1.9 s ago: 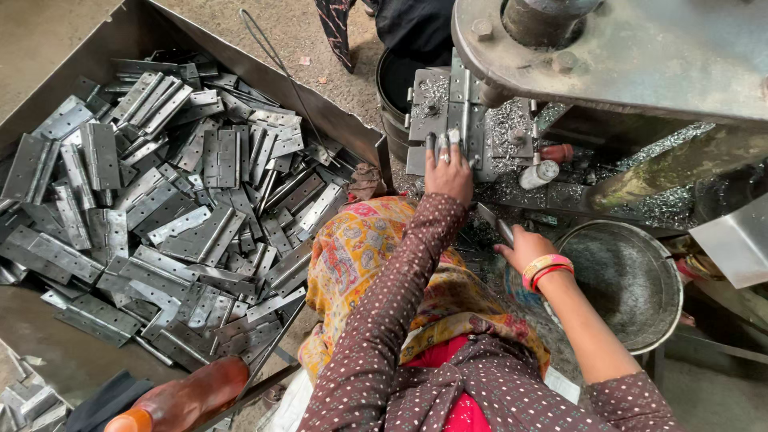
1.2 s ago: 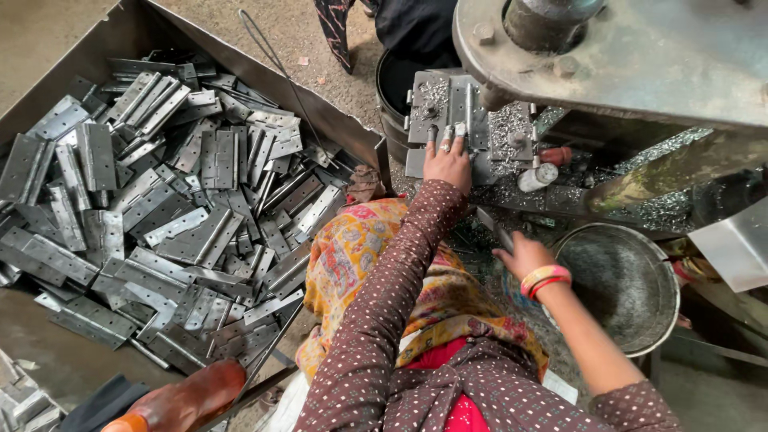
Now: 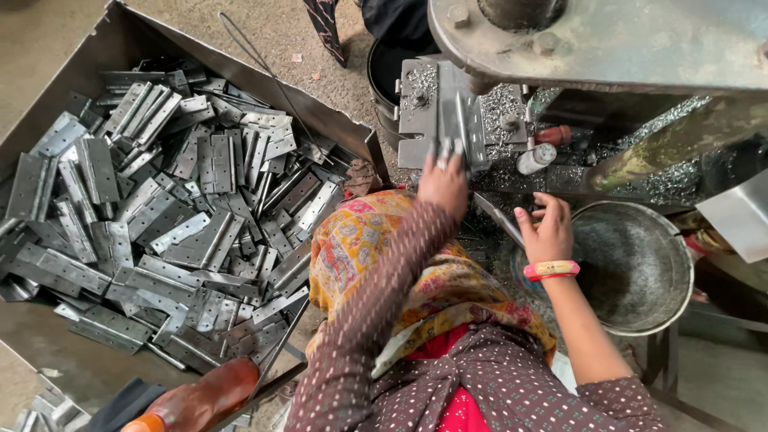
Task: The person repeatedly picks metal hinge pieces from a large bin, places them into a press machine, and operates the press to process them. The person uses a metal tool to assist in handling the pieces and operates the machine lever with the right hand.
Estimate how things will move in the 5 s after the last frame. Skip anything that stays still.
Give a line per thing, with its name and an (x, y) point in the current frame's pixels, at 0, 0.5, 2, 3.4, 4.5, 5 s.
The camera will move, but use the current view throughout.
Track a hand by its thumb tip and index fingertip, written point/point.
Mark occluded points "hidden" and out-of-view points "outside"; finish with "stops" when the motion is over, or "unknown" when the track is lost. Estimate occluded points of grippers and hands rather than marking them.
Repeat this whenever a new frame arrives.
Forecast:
steel hinge: (462, 130) (488, 177) (456, 139) (456, 107) (450, 87) (450, 87)
left hand: (459, 191)/(459, 179) (475, 192)/(473, 188) (452, 176)/(449, 163) (454, 160)/(454, 154) (441, 153)/(441, 145) (242, 275)/(219, 284)
right hand: (518, 212)/(537, 199) (522, 213)/(545, 198) (493, 243)/(514, 235) (496, 245)/(516, 236) (491, 249)/(506, 244) (493, 238)/(518, 237)

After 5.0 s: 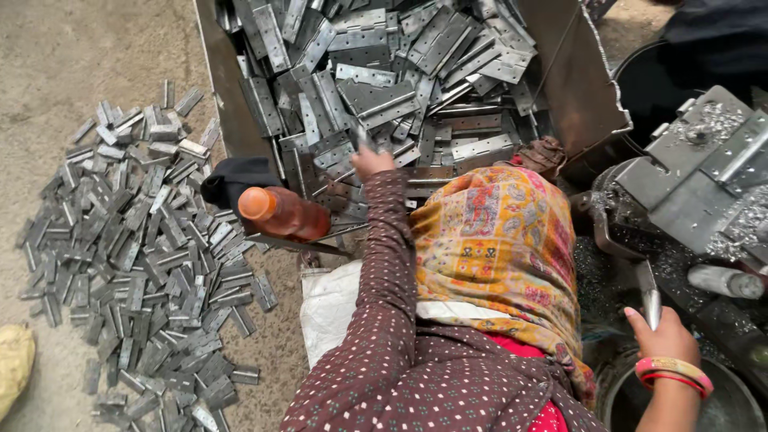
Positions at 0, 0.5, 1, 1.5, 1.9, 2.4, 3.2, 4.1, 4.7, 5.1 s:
metal press lever handle: (649, 295) (661, 297) (661, 297) (662, 299) (650, 302) (648, 297) (632, 303) (645, 302) (649, 296) (706, 322)
steel hinge: (364, 136) (436, 76) (696, 180) (698, 215) (723, 194) (711, 196) (721, 178) (750, 166) (757, 151) (701, 244)
left hand: (381, 152)/(357, 144) (412, 115)/(415, 93) (634, 219)/(671, 195) (651, 251)/(653, 232) (666, 232)/(666, 218) (662, 228)/(663, 216) (670, 213)/(675, 199) (689, 210)/(691, 202) (705, 183)/(701, 179) (663, 260)/(681, 244)
right hand: (627, 309)/(650, 327) (633, 310)/(655, 316) (624, 306)/(648, 317) (616, 311)/(645, 318) (619, 310)/(636, 320) (614, 309)/(638, 320) (608, 311)/(624, 324) (611, 316)/(634, 327) (615, 309)/(629, 330) (696, 313)/(729, 320)

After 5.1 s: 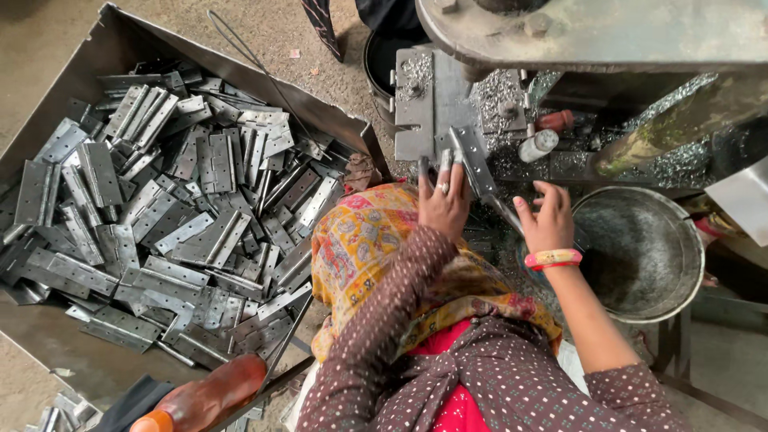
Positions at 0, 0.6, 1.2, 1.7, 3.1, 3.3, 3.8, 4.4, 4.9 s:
metal press lever handle: (508, 215) (508, 215) (487, 217) (494, 206) (491, 218) (490, 216) (487, 207) (497, 203) (497, 210)
steel hinge: (468, 160) (438, 127) (447, 119) (448, 103) (447, 79) stops
steel hinge: (212, 239) (212, 239) (212, 239) (212, 239) (212, 239) (212, 239) (212, 239) (269, 195) (457, 140)
left hand: (464, 186)/(463, 168) (447, 147)/(441, 121) (448, 152)/(441, 134) (447, 140)/(444, 131) (441, 122)/(442, 120) (438, 129)/(442, 129) (254, 260)/(214, 276) (285, 207)/(268, 189) (463, 185)/(455, 171)
right hand: (515, 200)/(537, 185) (511, 203)/(531, 186) (488, 235)/(512, 235) (496, 230)/(516, 219) (493, 234)/(512, 232) (494, 235)/(511, 230) (495, 227)/(516, 226) (501, 225)/(522, 217) (495, 232)/(517, 224)

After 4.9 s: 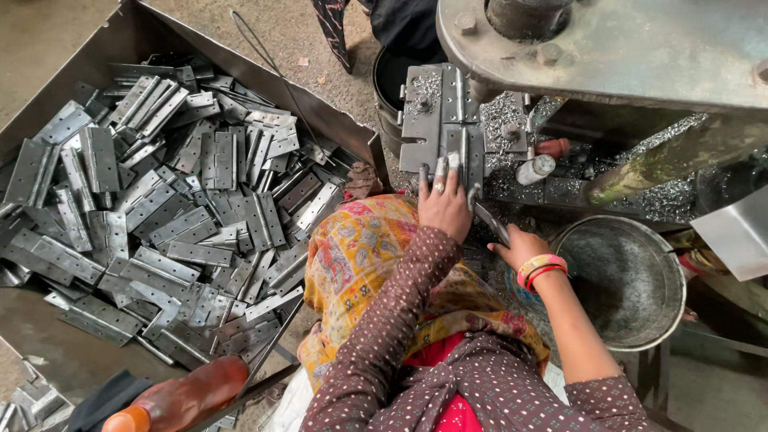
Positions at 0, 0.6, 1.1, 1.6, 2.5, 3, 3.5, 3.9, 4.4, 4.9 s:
steel hinge: (462, 152) (459, 140) (462, 120) (456, 103) (457, 97) (492, 195) (447, 153) (469, 152) (460, 138) (460, 113)
left hand: (464, 197)/(457, 183) (455, 178)/(452, 167) (456, 168)/(454, 159) (461, 151)/(458, 148) (452, 140)/(450, 144) (480, 210)/(482, 198) (461, 174)/(456, 153) (470, 188)/(459, 173) (450, 180)/(448, 164) (454, 166)/(450, 159)
right hand: (489, 246)/(511, 240) (489, 254)/(506, 252) (491, 253)/(507, 249) (490, 250)/(508, 248) (491, 243)/(511, 239) (517, 223)/(538, 207) (515, 223)/(538, 208) (514, 224)/(535, 210) (483, 256)/(504, 244) (488, 255)/(504, 256)

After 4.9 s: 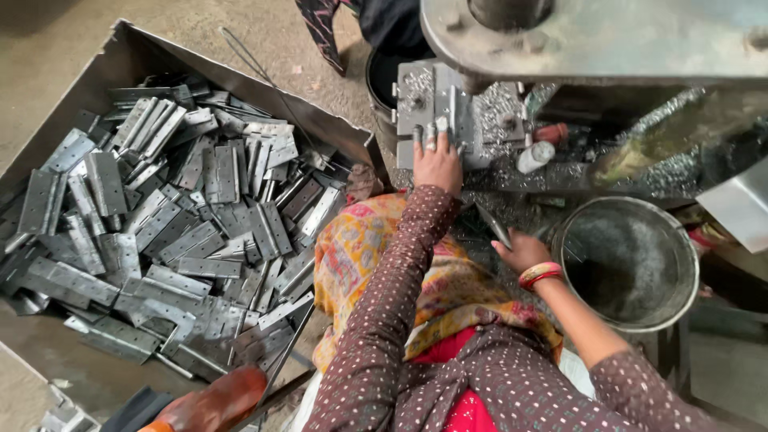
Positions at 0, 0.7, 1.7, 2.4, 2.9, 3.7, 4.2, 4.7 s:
steel hinge: (452, 114) (453, 100) (441, 90) stops
steel hinge: (269, 229) (269, 229) (269, 229) (247, 219) (256, 209) (452, 151) (449, 141) (449, 121)
left hand: (451, 165)/(447, 160) (457, 150)/(456, 147) (394, 187)/(390, 158) (285, 233)/(274, 226) (259, 230)/(249, 221) (461, 186)/(450, 184) (452, 178)/(448, 166) (451, 157)/(447, 144)
right hand: (492, 251)/(508, 251) (492, 245)/(509, 238) (493, 238)/(505, 206) (471, 344)/(444, 308) (500, 240)/(516, 225) (489, 243)/(510, 232) (491, 256)/(507, 249) (493, 241)/(512, 233)

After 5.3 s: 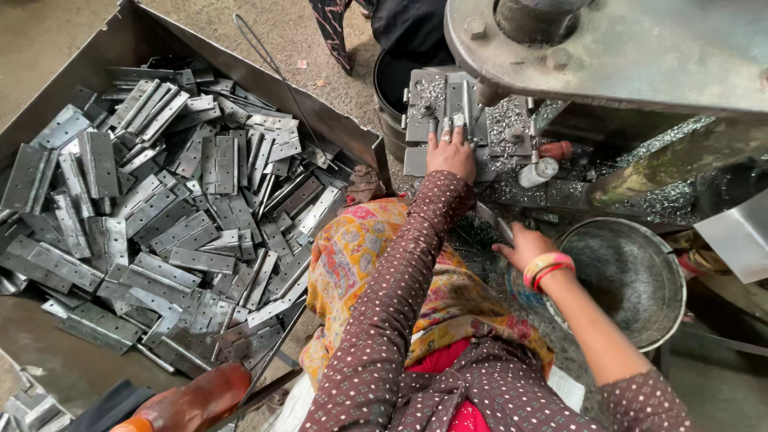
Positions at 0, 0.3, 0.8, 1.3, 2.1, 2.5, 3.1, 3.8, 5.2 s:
metal press lever handle: (496, 223) (493, 231) (486, 239) (503, 227) (503, 227) (503, 227) (492, 232) (497, 223) (500, 224)
steel hinge: (464, 110) (462, 101) (454, 101) (475, 160) (452, 142) (467, 146) (465, 140) (464, 117) (454, 96)
left hand: (466, 154)/(462, 153) (461, 158)/(458, 153) (450, 143)/(449, 142) (481, 208)/(474, 190) (456, 160)/(441, 134) (471, 182)/(460, 157) (458, 176)/(454, 165) (462, 172)/(459, 159) (302, 181)/(295, 164)
right hand: (495, 248)/(516, 241) (491, 254)/(508, 250) (491, 253)/(506, 250) (520, 214)/(544, 196) (522, 219)/(549, 202) (514, 226)/(537, 208) (487, 256)/(507, 240) (494, 250)/(515, 240) (501, 246)/(520, 239)

